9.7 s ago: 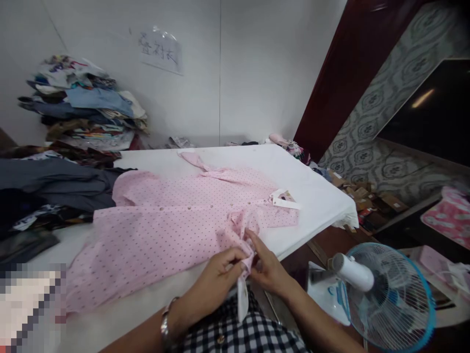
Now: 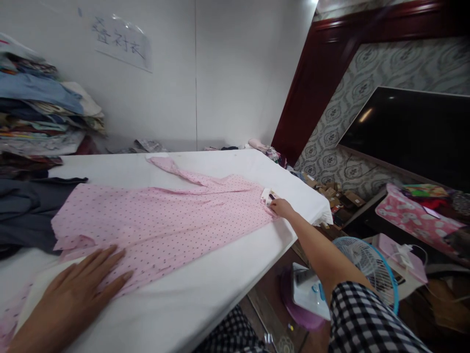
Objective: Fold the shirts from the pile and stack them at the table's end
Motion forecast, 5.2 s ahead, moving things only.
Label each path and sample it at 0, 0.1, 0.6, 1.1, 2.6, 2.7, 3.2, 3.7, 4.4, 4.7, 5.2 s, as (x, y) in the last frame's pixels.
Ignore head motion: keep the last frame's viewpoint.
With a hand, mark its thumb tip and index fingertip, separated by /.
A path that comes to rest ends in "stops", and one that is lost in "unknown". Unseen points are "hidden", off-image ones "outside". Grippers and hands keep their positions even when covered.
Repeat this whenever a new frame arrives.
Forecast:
pink polka-dot shirt: (173, 218) (174, 218) (177, 219) (177, 217) (199, 222) (200, 222) (195, 225) (191, 231) (191, 221) (193, 229) (199, 228)
left hand: (101, 287)/(131, 272) (102, 286)/(133, 273) (112, 280)/(130, 268) unknown
right hand: (271, 206)/(270, 209) (269, 206)/(269, 207) (270, 202)/(271, 205) (270, 212)/(274, 206) (252, 223)/(250, 213) (252, 224)/(250, 213) (251, 223)/(249, 214) (184, 172)/(186, 175) (259, 141)/(256, 141) (273, 156)/(275, 155) (300, 195)/(295, 191)

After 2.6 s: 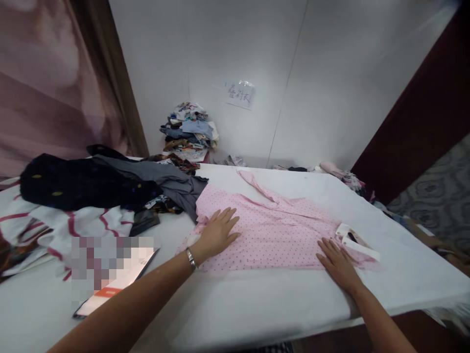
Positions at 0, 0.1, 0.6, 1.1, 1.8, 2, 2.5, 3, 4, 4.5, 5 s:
pink polka-dot shirt: (268, 230) (268, 231) (263, 232) (258, 235) (263, 228) (266, 235) (271, 237) (268, 238) (262, 237) stops
left hand: (237, 231)/(238, 217) (238, 217)/(239, 206) (225, 195)/(227, 195) (227, 194)/(227, 194) (223, 194)/(226, 195) (217, 200)/(222, 202) (214, 235)/(219, 237) (229, 240)/(228, 240) (213, 219)/(213, 224) (224, 222)/(237, 219) (220, 241)/(219, 241)
right hand: (319, 255)/(317, 242) (319, 255)/(317, 242) (318, 254)/(316, 242) (262, 184)/(262, 186) (345, 167)/(342, 166) (366, 187)/(369, 186) (409, 249)/(397, 239) (317, 211)/(316, 206) (311, 217)/(306, 216) (313, 226)/(306, 219) (320, 237)/(313, 223)

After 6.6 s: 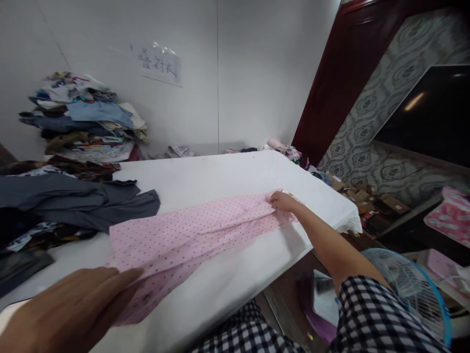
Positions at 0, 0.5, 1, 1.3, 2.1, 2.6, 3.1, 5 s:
pink polka-dot shirt: (209, 233) (205, 233) (202, 230) (206, 229) (208, 228) (212, 230) (218, 226) (214, 227)
right hand: (275, 205)/(269, 205) (272, 191)/(267, 191) (261, 199)/(258, 192) (261, 200)/(256, 195) (272, 205)/(268, 205) (279, 188)/(278, 187) (287, 188)/(285, 188) (231, 227)/(233, 213)

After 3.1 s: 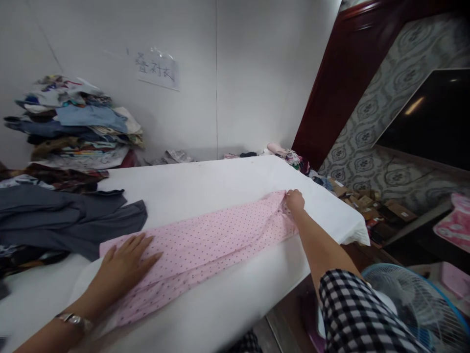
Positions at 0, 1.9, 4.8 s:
pink polka-dot shirt: (211, 240) (206, 244) (257, 230)
left hand: (150, 257)/(154, 242) (154, 259)/(149, 245) (228, 239)/(226, 224)
right hand: (288, 196)/(285, 197) (226, 244)/(229, 226) (229, 212)/(230, 206)

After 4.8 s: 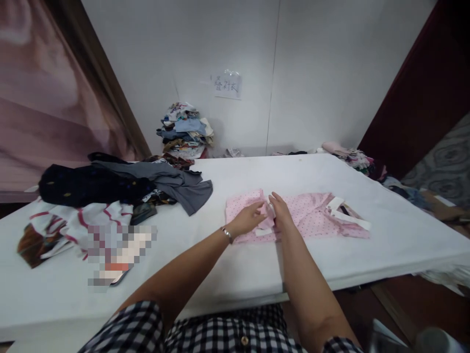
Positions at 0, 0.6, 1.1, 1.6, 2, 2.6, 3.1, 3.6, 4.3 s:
pink polka-dot shirt: (294, 216) (292, 216) (285, 218) (277, 219) (261, 219) stops
left hand: (266, 215)/(265, 203) (251, 228)/(256, 218) (234, 211)/(232, 204) (236, 216)/(232, 200) (210, 215)/(204, 200) (212, 213)/(203, 203) (216, 215)/(209, 202) (217, 216)/(208, 202) (212, 212)/(209, 207)
right hand: (269, 195)/(271, 192) (246, 210)/(245, 198) (255, 210)/(260, 203) (268, 194)/(269, 191) (230, 223)/(236, 214) (242, 220)/(237, 216) (234, 235)/(234, 227) (256, 229)/(253, 233) (223, 219)/(230, 211)

